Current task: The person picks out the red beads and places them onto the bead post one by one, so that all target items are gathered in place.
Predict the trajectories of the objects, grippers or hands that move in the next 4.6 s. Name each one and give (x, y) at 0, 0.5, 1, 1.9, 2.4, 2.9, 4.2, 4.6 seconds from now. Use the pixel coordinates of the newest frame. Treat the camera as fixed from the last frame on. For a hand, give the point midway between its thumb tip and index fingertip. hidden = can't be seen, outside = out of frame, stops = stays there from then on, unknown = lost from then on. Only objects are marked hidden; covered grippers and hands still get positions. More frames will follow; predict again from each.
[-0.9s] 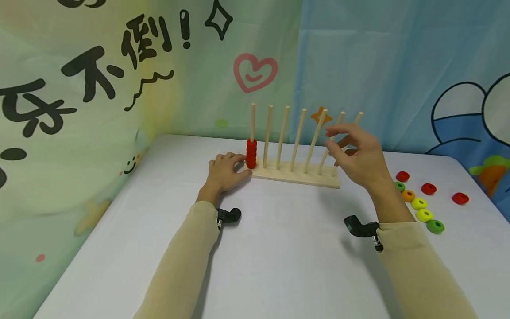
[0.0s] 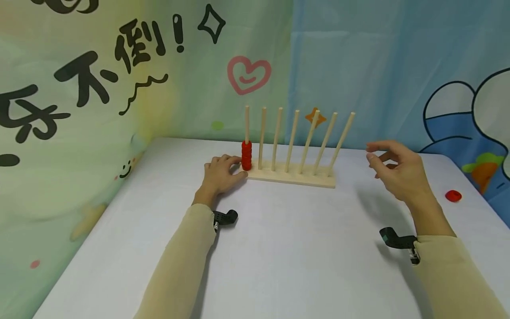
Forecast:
red wooden bead: (453, 196) (453, 196) (453, 196) (453, 196) (453, 196) (453, 196) (456, 208) (465, 200)
right hand: (371, 151) (395, 155) (413, 167) (437, 180) (456, 190) (463, 197) (453, 206) (452, 195)

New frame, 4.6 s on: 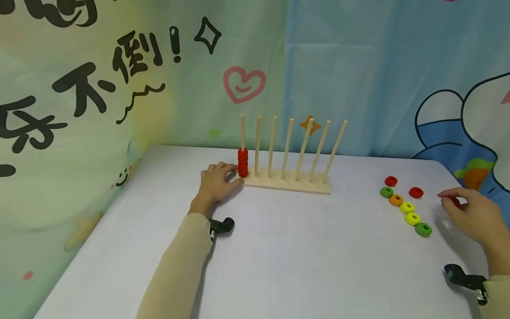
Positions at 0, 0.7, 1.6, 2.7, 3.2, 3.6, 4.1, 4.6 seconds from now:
red wooden bead: (454, 201) (426, 187) (396, 174) (354, 164) (341, 161) (328, 160) (309, 164) (292, 161)
right hand: (443, 197) (422, 186) (390, 172) (349, 162) (337, 160) (326, 159) (307, 163) (291, 161)

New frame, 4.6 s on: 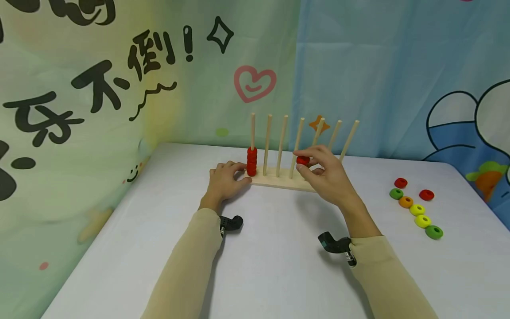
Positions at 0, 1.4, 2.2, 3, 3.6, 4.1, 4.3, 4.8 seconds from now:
red wooden bead: (303, 160) (268, 135) (255, 114) (252, 145) stops
right hand: (302, 161) (270, 136) (257, 116) (253, 118) (266, 125) (292, 141) (302, 146) (329, 157)

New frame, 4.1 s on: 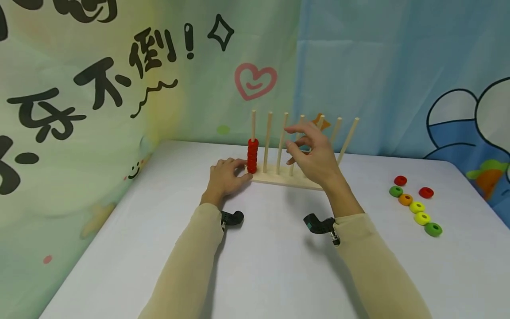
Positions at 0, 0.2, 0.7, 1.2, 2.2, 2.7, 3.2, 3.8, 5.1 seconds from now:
red wooden bead: (426, 192) (426, 192) (426, 192) (426, 192) (426, 192) (426, 192) (426, 192) (422, 192) (439, 184)
right hand: (291, 138) (302, 143) (329, 154) (357, 157) (407, 164) (417, 174) (420, 180) (423, 189) (431, 184)

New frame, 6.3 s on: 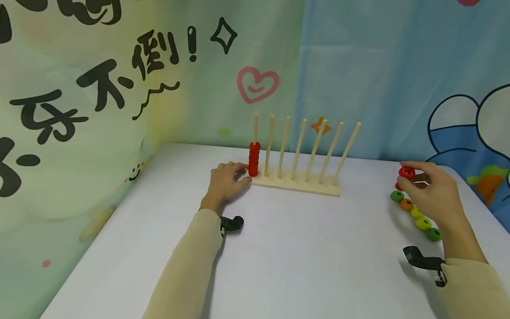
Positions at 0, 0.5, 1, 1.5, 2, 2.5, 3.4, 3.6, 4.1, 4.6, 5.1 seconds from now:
red wooden bead: (407, 173) (384, 166) (367, 165) (347, 165) (324, 160) (304, 153) (276, 142) (271, 135) (261, 121) (256, 111) (254, 139)
right hand: (402, 171) (380, 164) (364, 164) (345, 165) (323, 161) (304, 155) (277, 143) (274, 136) (264, 125) (258, 114) (254, 116)

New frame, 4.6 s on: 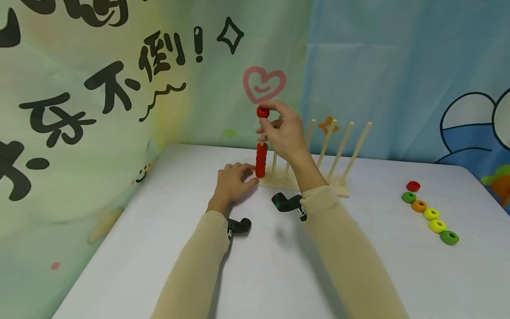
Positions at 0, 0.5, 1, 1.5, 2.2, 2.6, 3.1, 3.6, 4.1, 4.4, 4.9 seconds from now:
red wooden bead: (263, 112) (261, 140) stops
right hand: (266, 114) (262, 116) (273, 122) (287, 130) (312, 136) (331, 144) (359, 149) (384, 159) (398, 164) (405, 166) (406, 170)

